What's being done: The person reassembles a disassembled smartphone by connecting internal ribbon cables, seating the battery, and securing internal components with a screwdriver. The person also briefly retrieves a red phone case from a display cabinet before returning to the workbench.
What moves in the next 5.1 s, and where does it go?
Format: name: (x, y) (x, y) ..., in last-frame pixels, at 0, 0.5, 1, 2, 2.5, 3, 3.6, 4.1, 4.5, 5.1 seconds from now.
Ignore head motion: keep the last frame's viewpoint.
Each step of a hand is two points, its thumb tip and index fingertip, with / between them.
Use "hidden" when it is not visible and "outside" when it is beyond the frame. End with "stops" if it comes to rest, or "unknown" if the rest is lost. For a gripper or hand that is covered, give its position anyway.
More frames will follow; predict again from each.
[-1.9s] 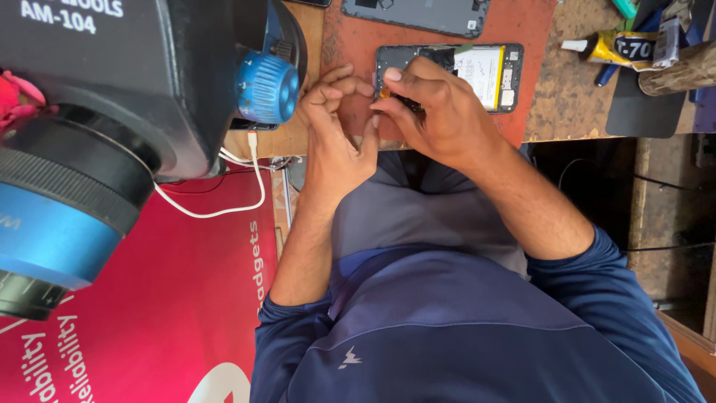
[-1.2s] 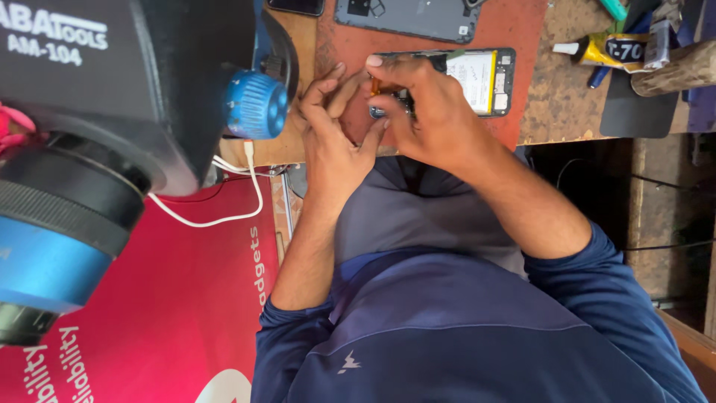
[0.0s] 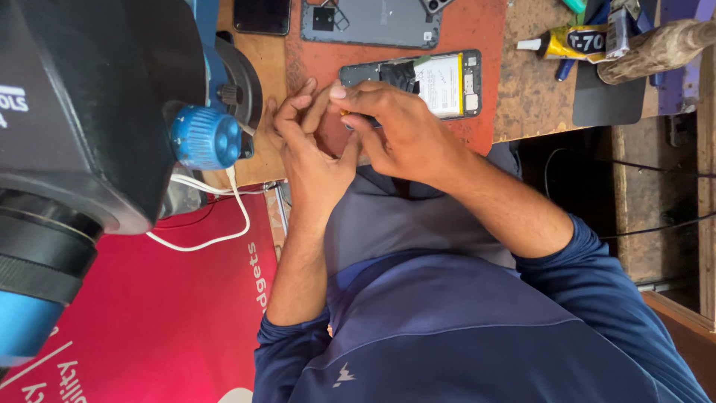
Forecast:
opened smartphone with exposed battery: (412, 86) (411, 88) (410, 89) (406, 88) (405, 92) (409, 80) (442, 29) (494, 118) (495, 126) (489, 126)
orange precision screwdriver: (343, 111) (369, 91) (394, 98) (459, 59) (497, 36) stops
SIM card tray: (339, 18) (339, 18) (339, 18) (329, 49) (323, 65) (289, 107) (310, 107) (431, 126) (433, 124) (425, 120)
left hand: (357, 128)/(311, 94) (362, 127)/(312, 98) (362, 127)/(315, 101) (335, 24)/(313, 7) (327, 63)/(314, 71) (299, 107)/(293, 137) (322, 108)/(304, 87) (430, 134)/(410, 91) (433, 133)/(416, 95) (426, 127)/(408, 92)
right hand: (341, 126)/(346, 92) (364, 108)/(383, 65) (398, 112)/(416, 75) (519, 15)/(515, 4) (399, 141)/(392, 73) (399, 120)/(380, 64) (440, 61)/(456, 26) (512, 126)/(481, 100) (505, 136)/(480, 104) (494, 137)/(489, 93)

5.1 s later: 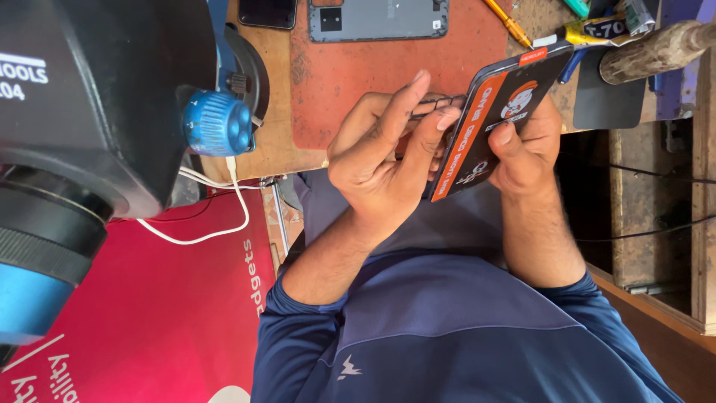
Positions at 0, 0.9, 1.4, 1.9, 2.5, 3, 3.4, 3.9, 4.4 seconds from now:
opened smartphone with exposed battery: (498, 121) (472, 132) (430, 105) (423, 89) stops
left hand: (439, 116)/(423, 78) (439, 144)/(422, 81) (389, 150)/(359, 74) (395, 133)/(377, 73) (405, 130)/(384, 77) (444, 120)/(437, 51) (437, 106)/(437, 55) (421, 96)/(434, 60) (444, 127)/(445, 82)
right hand: (505, 131)/(500, 87) (467, 137)/(478, 102) (413, 123)/(393, 85) (407, 119)/(399, 59) (523, 102)/(521, 92) (488, 119)/(496, 98) (484, 122)/(486, 115) (450, 133)/(455, 123) (453, 134)/(459, 126)

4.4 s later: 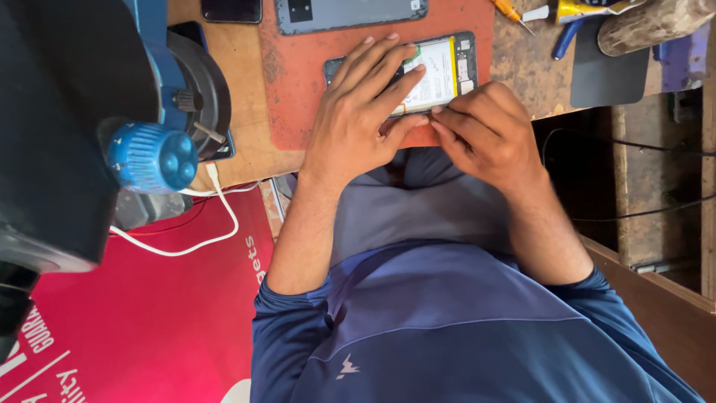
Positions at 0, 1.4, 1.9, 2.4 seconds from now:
gray phone back cover: (351, 12) hidden outside outside

